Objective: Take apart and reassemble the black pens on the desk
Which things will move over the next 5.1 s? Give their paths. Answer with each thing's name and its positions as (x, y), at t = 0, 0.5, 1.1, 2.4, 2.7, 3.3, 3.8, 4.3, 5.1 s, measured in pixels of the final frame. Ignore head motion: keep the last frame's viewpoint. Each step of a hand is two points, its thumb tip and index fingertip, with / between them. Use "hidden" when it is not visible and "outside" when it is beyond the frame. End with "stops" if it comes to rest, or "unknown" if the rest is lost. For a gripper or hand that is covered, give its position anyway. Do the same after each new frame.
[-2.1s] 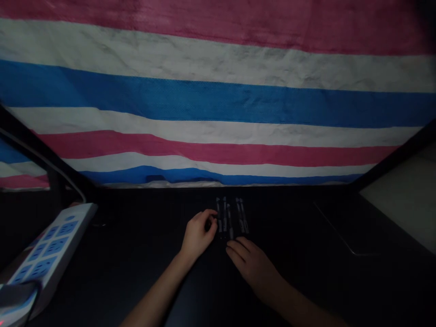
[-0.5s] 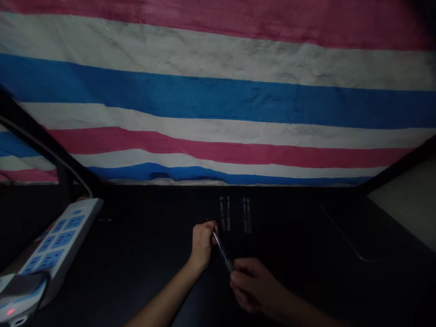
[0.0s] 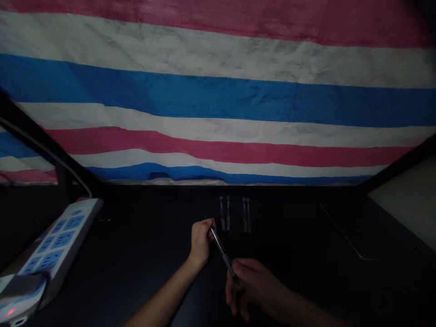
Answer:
black pen: (222, 251) (221, 251) (219, 250) (209, 236) (219, 248) (220, 246) stops
left hand: (211, 218)/(209, 236) (213, 219)/(212, 237) (211, 219)/(210, 237) (195, 209)/(198, 225) (206, 217)/(206, 237) (209, 218)/(211, 238) stops
right hand: (231, 262)/(228, 280) (229, 263)/(225, 279) (228, 269)/(225, 278) (229, 294)/(234, 285) (230, 286)/(235, 279) (232, 260)/(229, 273) (231, 261)/(230, 276) (230, 263)/(231, 274) (232, 258)/(227, 279)

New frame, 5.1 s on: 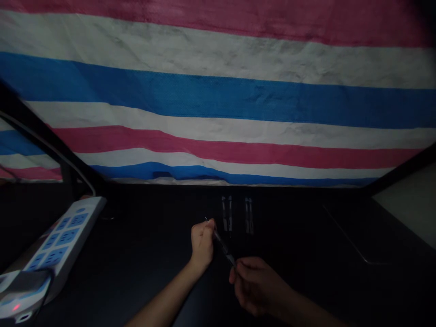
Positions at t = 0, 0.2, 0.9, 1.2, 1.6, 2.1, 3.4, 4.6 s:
black pen: (222, 244) (222, 245) (229, 229) (221, 225) (221, 225) (223, 226) (220, 218) (226, 214)
left hand: (210, 218)/(212, 240) (211, 219)/(213, 241) (228, 220)/(227, 204) (219, 211)/(211, 196) (221, 212)/(213, 196) (223, 213)/(215, 198) (218, 211)/(211, 194) (237, 240)/(239, 225)
right hand: (234, 259)/(229, 279) (234, 262)/(229, 280) (240, 245)/(233, 256) (239, 249)/(234, 255) (240, 251)/(235, 256) (240, 252)/(235, 258) (240, 253)/(235, 259) (247, 242)/(241, 241)

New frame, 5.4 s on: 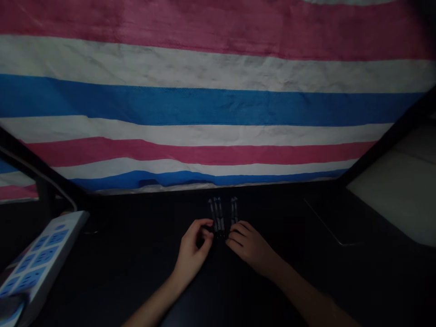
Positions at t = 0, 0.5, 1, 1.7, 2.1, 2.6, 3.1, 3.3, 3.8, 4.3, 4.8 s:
black pen: (233, 215) (242, 219) (229, 232) (212, 247) (212, 246) (211, 244) (211, 245) (210, 244) (211, 243) (210, 239) (209, 237)
left hand: (211, 233)/(214, 224) (216, 241)/(218, 245) (216, 238)/(225, 241) (202, 231)/(209, 239) (201, 232)/(209, 240) (199, 229)/(207, 237) (200, 230)/(206, 237) (199, 229)/(206, 237) (199, 228)/(206, 235) (193, 227)/(201, 232) (193, 226)/(201, 230)
right hand: (230, 243)/(226, 245) (252, 228)/(250, 232) (257, 239)/(269, 248) (226, 255)/(221, 273) (227, 256)/(225, 272) (227, 254)/(229, 267) (229, 251)/(230, 269) (228, 253)/(230, 267) (229, 255)/(234, 260) (249, 259)/(256, 258) (245, 259)/(250, 258)

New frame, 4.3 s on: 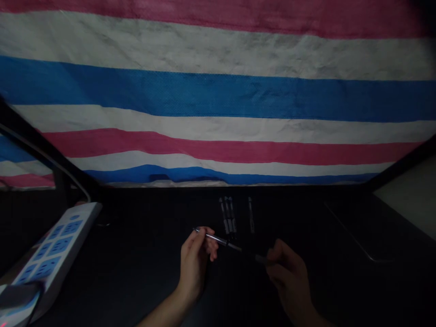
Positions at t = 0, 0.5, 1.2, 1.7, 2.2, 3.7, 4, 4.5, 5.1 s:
left hand: (207, 227)/(214, 233) (206, 226)/(214, 231) (204, 226)/(211, 230) (212, 229)/(219, 235) (212, 230)/(220, 236) (215, 231)/(222, 236) (217, 230)/(223, 238) (227, 236)/(221, 215) (228, 237)/(218, 211)
right hand: (268, 268)/(275, 267) (262, 267)/(269, 267) (265, 267)/(273, 269) (247, 258)/(250, 259) (243, 258)/(243, 265) (244, 256)/(241, 264) (242, 259)/(243, 273) (243, 255)/(239, 266) (243, 253)/(238, 265)

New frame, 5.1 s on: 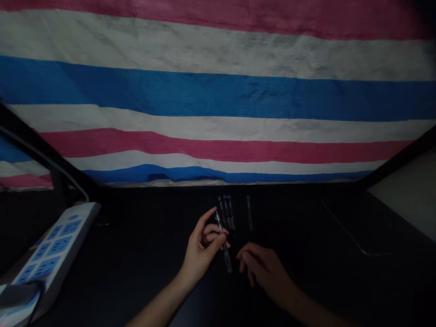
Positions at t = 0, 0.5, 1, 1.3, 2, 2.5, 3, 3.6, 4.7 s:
black pen: (224, 244) (224, 247) (223, 243) (220, 238) (218, 234) (220, 219) stops
black pen: (249, 214) (249, 214) (249, 214) (249, 214) (249, 214) (249, 214) (249, 214) (266, 228) (228, 245)
left hand: (227, 235)/(217, 209) (226, 234)/(218, 213) (223, 232)/(214, 212) (221, 229)/(212, 210) (219, 224)/(210, 203) (219, 226)/(213, 202) (222, 242)/(223, 223) (233, 243)/(237, 248) (215, 234)/(214, 270)
right hand: (242, 250)/(237, 262) (242, 252)/(237, 263) (242, 252)/(237, 262) (242, 253)/(237, 263) (241, 252)/(237, 262) (244, 253)/(238, 261) (256, 241)/(243, 236) (282, 239)/(291, 242) (247, 248)/(244, 249)

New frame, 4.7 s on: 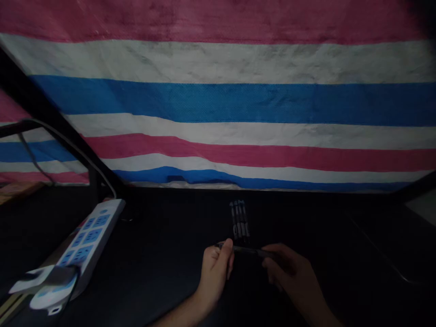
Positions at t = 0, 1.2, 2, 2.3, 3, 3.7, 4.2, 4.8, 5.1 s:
black pen: (244, 250) (241, 255) (240, 248) (238, 249) (237, 243) (241, 251) (240, 251) (240, 254) (240, 255)
left hand: (231, 236)/(229, 273) (227, 240)/(234, 277) (221, 235)/(233, 269) (224, 236)/(234, 271) (217, 231)/(232, 257) (225, 236)/(236, 266) (224, 236)/(235, 265) stops
right hand: (263, 255)/(259, 255) (267, 251)/(267, 271) (287, 254)/(291, 262) (283, 256)/(286, 263) (292, 252)/(295, 259) (267, 253)/(262, 262) (266, 259)/(263, 263) (262, 264)/(256, 266) (262, 266)/(256, 270)

